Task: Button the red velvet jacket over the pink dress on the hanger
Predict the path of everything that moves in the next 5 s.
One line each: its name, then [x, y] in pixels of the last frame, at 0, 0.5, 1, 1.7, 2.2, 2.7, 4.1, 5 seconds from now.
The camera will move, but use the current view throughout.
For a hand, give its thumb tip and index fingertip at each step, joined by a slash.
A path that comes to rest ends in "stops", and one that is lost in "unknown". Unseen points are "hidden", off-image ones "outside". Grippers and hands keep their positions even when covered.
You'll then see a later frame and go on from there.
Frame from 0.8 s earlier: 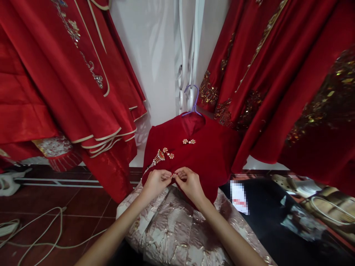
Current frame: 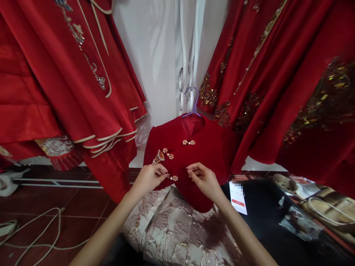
red velvet jacket: [190, 157] [189, 157] [190, 157] [190, 157] [191, 156] [192, 158] [191, 133] [186, 134]
left hand: [166, 174]/[167, 173] [172, 179]/[171, 178] [179, 179]/[178, 179] [168, 153]/[169, 154] [169, 152]/[171, 154] [186, 144]/[187, 141] [150, 127]/[152, 122] [153, 124]/[153, 122]
right hand: [189, 171]/[188, 170] [177, 181]/[178, 179] [180, 187]/[185, 181] [182, 184]/[187, 178] [181, 185]/[185, 179] [192, 194]/[195, 184] [208, 131]/[226, 122] [212, 149]/[214, 147]

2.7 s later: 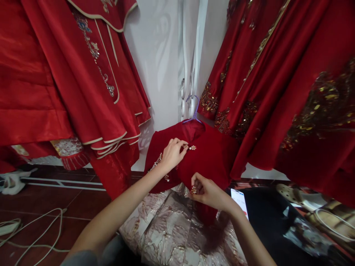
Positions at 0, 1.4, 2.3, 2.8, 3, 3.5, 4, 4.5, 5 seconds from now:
red velvet jacket: [192, 161] [191, 138] [187, 139] [143, 161] [142, 167] [158, 200] stops
pink brocade dress: [186, 231] [186, 231] [186, 231] [186, 231] [186, 231] [193, 210] [193, 211] [192, 212] [195, 214]
left hand: [187, 148]/[189, 145] [154, 131]/[156, 127] [156, 128]/[156, 127] [142, 141]/[142, 141] [143, 160]/[141, 160] [160, 136]/[159, 131] [156, 137]/[156, 138] [155, 148]/[152, 150] [196, 159]/[194, 162]
right hand: [192, 197]/[195, 187] [209, 136]/[227, 128] [212, 153]/[215, 152] [216, 133]/[216, 140] [216, 134]/[214, 139] [220, 137]/[222, 133] [240, 141]/[235, 139] [248, 163]/[245, 164] [240, 152]/[239, 152]

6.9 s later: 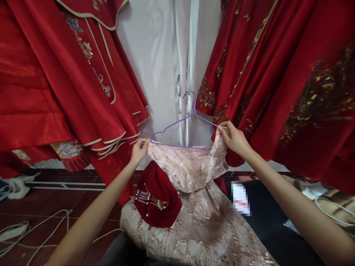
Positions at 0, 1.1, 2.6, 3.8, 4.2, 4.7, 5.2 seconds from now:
red velvet jacket: [157, 196] [157, 196] [179, 129] [186, 130] [189, 134] [192, 138] [193, 140]
left hand: [149, 141]/[149, 142] [160, 166]/[154, 169] [176, 112]/[176, 111] [166, 117]/[170, 114] [149, 124]/[153, 123] [154, 133]/[148, 129] [159, 133]/[157, 133]
right hand: [219, 129]/[219, 127] [218, 128]/[217, 129] [197, 134]/[195, 132] [201, 124]/[204, 118] [227, 126]/[217, 119] [250, 142]/[244, 135] [239, 146]/[234, 142]

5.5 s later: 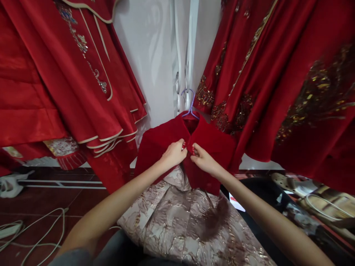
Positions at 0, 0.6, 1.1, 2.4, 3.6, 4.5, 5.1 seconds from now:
left hand: [185, 146]/[185, 148] [176, 150]/[179, 146] [177, 148]/[180, 146] [183, 148]/[185, 146] [185, 154]/[187, 147] [161, 160]/[156, 156] [163, 153]/[163, 153]
right hand: [193, 157]/[191, 152] [192, 148]/[191, 149] [189, 147]/[187, 149] [189, 148]/[193, 146] [181, 167]/[192, 146] [196, 172]/[201, 164] [170, 157]/[171, 153]

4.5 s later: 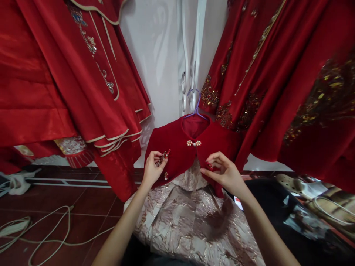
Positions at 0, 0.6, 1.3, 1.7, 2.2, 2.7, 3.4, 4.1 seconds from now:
left hand: [166, 159]/[162, 155] [169, 152]/[168, 152] [172, 154]/[171, 151] [166, 163]/[168, 158] [171, 184]/[168, 177] [166, 181]/[170, 176] [180, 178]/[186, 174] [173, 174]/[174, 171]
right hand: [203, 171]/[208, 163] [176, 156]/[177, 153] [175, 151]/[173, 150] [190, 163]/[187, 160] [197, 175]/[195, 168] [200, 172]/[194, 163] [192, 173]/[190, 169] [188, 170]/[184, 166]

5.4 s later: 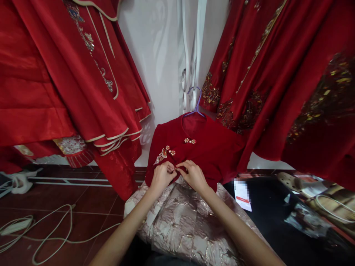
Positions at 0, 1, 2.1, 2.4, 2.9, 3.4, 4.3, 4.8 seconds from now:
left hand: [173, 172]/[174, 170] [170, 168]/[172, 164] [175, 173]/[175, 172] [174, 172]/[175, 171] [174, 153]/[172, 156] [173, 153]/[173, 153] [195, 143]/[195, 141] [195, 140]/[194, 141]
right hand: [179, 169]/[176, 166] [181, 170]/[179, 166] [180, 179]/[180, 171] [180, 179]/[180, 171] [189, 177]/[191, 173] [191, 176]/[192, 171] [199, 192]/[201, 187] [200, 171]/[200, 165]

